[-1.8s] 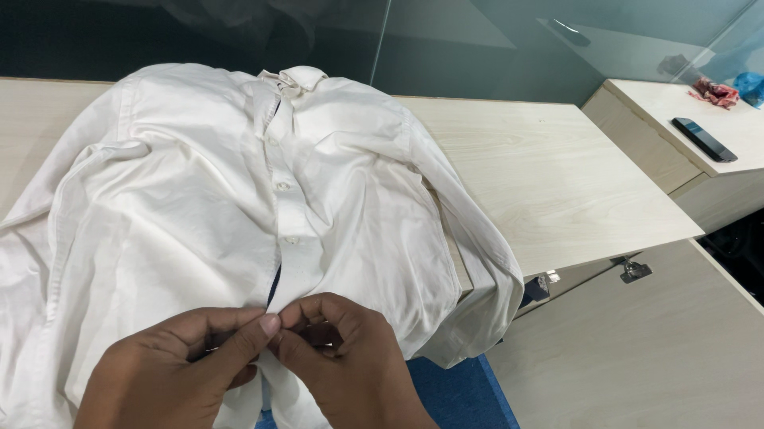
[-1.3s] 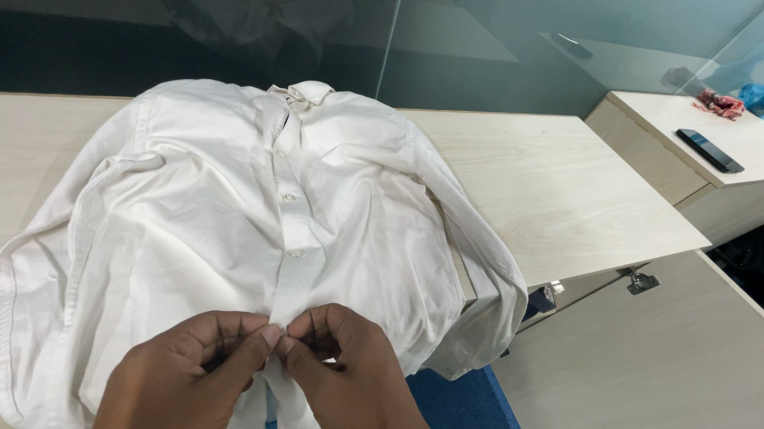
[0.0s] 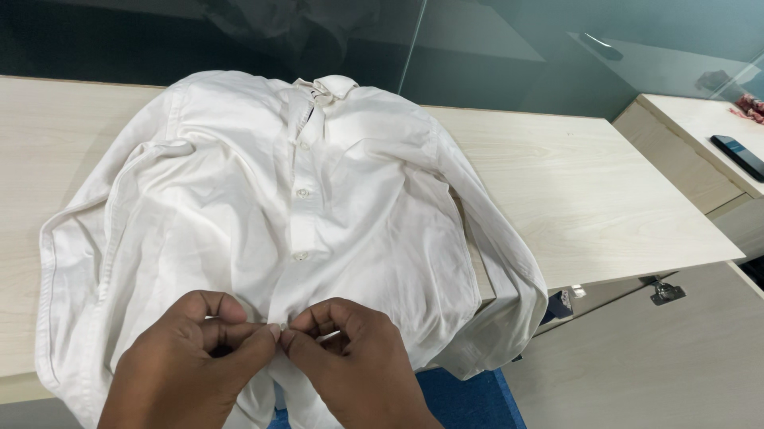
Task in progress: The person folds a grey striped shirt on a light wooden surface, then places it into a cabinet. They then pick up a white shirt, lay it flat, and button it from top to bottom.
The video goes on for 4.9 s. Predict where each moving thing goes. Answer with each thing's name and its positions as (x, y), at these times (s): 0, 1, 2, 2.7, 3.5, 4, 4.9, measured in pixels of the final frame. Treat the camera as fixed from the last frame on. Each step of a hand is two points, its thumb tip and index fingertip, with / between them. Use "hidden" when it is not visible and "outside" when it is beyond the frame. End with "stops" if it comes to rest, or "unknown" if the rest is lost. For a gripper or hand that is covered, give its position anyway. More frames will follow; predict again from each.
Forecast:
white button-up shirt: (295, 247) (294, 251) (296, 253) (288, 218) (289, 227) (290, 224) (289, 215)
left hand: (271, 336)/(242, 326) (256, 343)/(238, 336) (260, 323)/(234, 317) (227, 257)/(204, 214) (231, 328)/(232, 315) (234, 328)/(222, 340) (270, 306)/(264, 307)
right hand: (286, 338)/(294, 336) (285, 337)/(295, 341) (310, 301)/(304, 328) (330, 245)/(350, 203) (280, 321)/(317, 320) (305, 321)/(320, 321) (299, 297)/(304, 301)

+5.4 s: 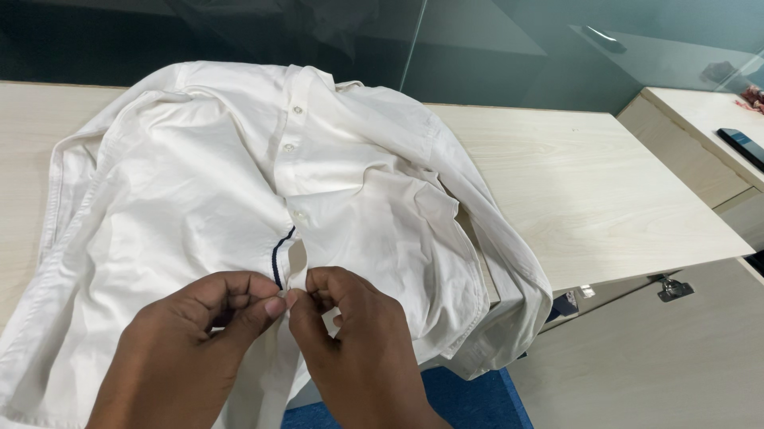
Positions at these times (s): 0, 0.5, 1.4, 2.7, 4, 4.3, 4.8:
white button-up shirt: (294, 214) (291, 212) (283, 217) (291, 200) (289, 214) (284, 239) (282, 239)
left hand: (273, 304)/(270, 309) (267, 298)/(265, 294) (261, 298)/(253, 288) (236, 321)/(227, 273) (234, 312)/(233, 295) (231, 341)/(226, 347) (196, 300)/(159, 266)
right hand: (295, 300)/(306, 294) (289, 309)/(289, 294) (285, 297)/(280, 313) (280, 284)/(323, 256) (327, 283)/(347, 284) (376, 278)/(419, 220) (411, 253)/(435, 216)

